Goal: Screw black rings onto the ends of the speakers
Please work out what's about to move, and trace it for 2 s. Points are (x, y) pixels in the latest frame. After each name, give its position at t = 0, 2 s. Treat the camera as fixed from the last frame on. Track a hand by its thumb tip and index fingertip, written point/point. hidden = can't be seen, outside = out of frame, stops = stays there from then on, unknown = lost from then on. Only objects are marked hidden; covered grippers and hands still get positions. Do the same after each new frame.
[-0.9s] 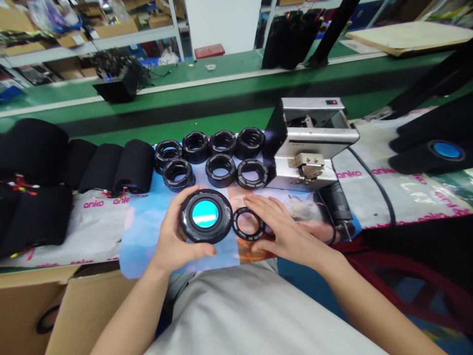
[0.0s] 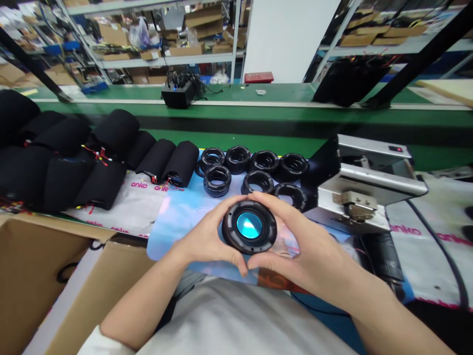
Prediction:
black cylindrical speaker with blue end: (249, 227) (279, 237)
black plastic ring: (249, 226) (279, 235)
black electric screwdriver: (381, 258) outside
left hand: (252, 279)/(249, 196) (291, 249)/(287, 203)

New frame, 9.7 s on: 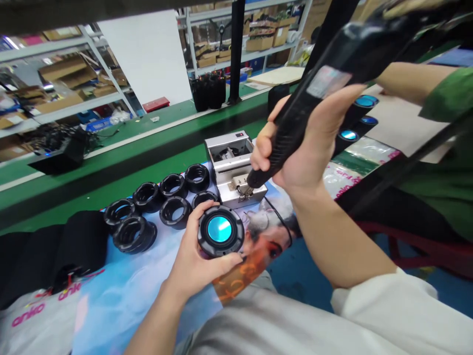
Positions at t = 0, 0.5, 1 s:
black electric screwdriver: (310, 104) (269, 142) hidden
left hand: (243, 255)/(213, 204) (242, 252)/(212, 202) (245, 255)/(206, 196)
right hand: (349, 66)/(278, 117) (292, 115)/(257, 151) unknown

